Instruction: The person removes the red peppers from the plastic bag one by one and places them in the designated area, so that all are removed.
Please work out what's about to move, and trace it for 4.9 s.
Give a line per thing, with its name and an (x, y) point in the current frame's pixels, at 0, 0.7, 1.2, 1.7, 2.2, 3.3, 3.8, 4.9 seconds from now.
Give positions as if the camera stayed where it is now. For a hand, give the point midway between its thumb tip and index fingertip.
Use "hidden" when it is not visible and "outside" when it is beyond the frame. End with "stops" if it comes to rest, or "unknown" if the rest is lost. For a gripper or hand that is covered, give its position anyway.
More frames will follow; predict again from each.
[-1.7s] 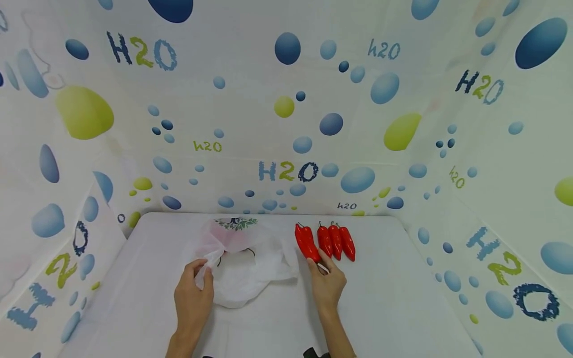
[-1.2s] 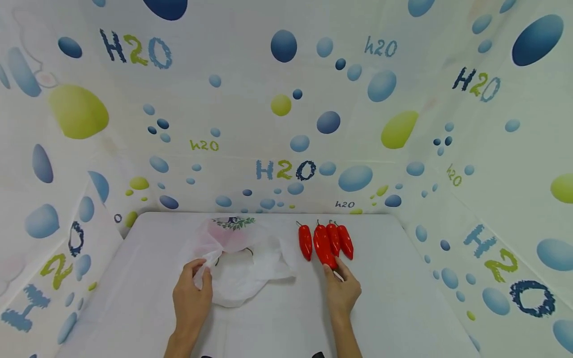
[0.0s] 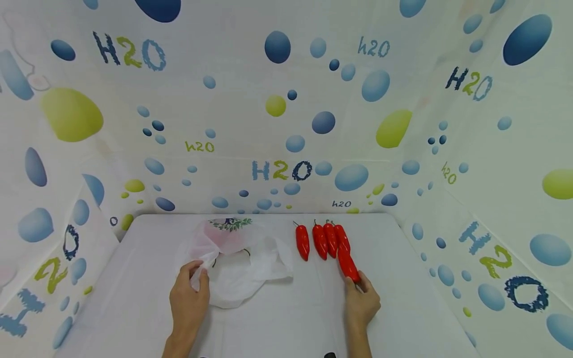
right hand: (347, 274) (350, 278) (350, 278) (350, 276) (334, 267) (283, 254) (268, 253) (245, 253)

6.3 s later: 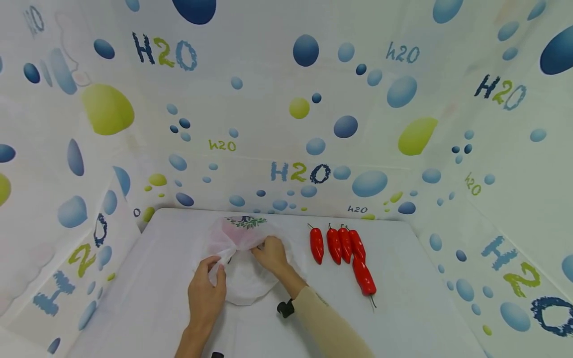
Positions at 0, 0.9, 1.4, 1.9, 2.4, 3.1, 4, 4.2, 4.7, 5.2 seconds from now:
red pepper: hidden hidden hidden (266, 239) (267, 235) (260, 227) (263, 222) (264, 221) (266, 225) (271, 233)
right hand: (249, 250) (248, 243) (252, 245) (254, 241) (256, 236) (261, 233) (265, 232) (265, 231) (269, 236) (274, 245)

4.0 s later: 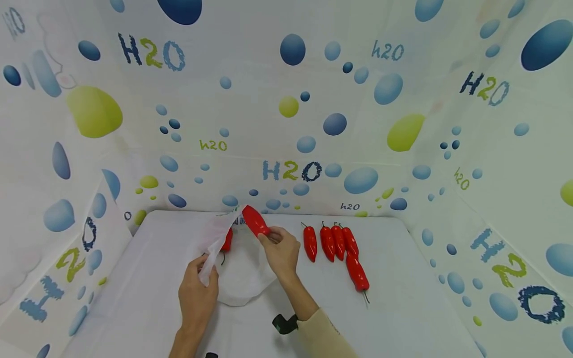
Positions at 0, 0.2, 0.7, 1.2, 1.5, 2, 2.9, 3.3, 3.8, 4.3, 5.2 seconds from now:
red pepper: (255, 221) (256, 220) (258, 224) (263, 231) (271, 235) (288, 240) (325, 253) (332, 257) (340, 264) (343, 269) (344, 271)
right hand: (257, 231) (257, 230) (260, 235) (266, 243) (274, 248) (291, 253) (323, 267) (330, 272) (338, 278) (342, 282) (344, 284)

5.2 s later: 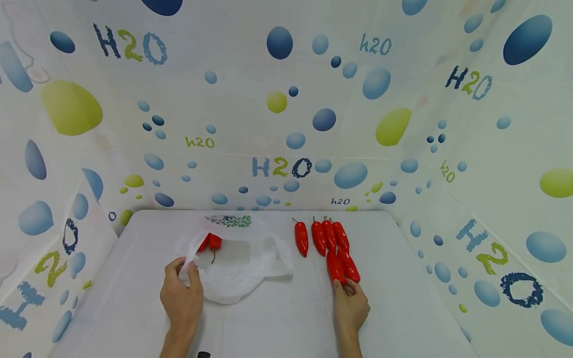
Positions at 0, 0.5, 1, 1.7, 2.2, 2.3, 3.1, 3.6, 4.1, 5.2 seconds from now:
right hand: (335, 279) (336, 280) (340, 281) (328, 264) (304, 257) (298, 255) (264, 251) (255, 251) (244, 250) (221, 247)

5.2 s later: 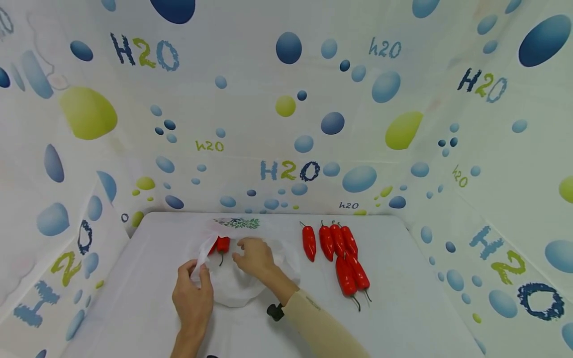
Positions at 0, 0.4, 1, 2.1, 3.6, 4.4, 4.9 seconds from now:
red pepper: (223, 244) (223, 244) (223, 244) hidden (238, 240) (241, 240) (246, 238)

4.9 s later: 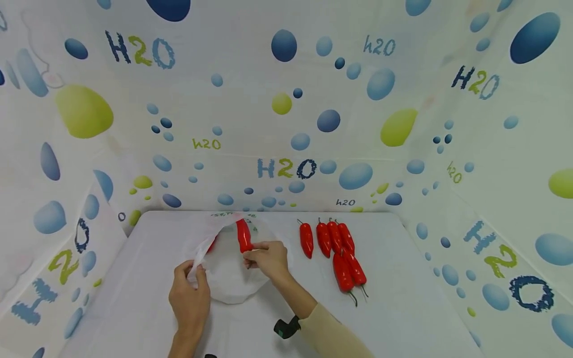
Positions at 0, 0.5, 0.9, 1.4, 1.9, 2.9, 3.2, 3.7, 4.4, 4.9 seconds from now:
red pepper: (244, 235) (250, 236) (256, 235) (264, 235) (275, 236) (308, 248) (314, 256) (323, 260) (329, 268) (327, 271)
right hand: (239, 249) (246, 250) (252, 251) (261, 252) (271, 254) (300, 266) (307, 271) (316, 276) (323, 282) (322, 285)

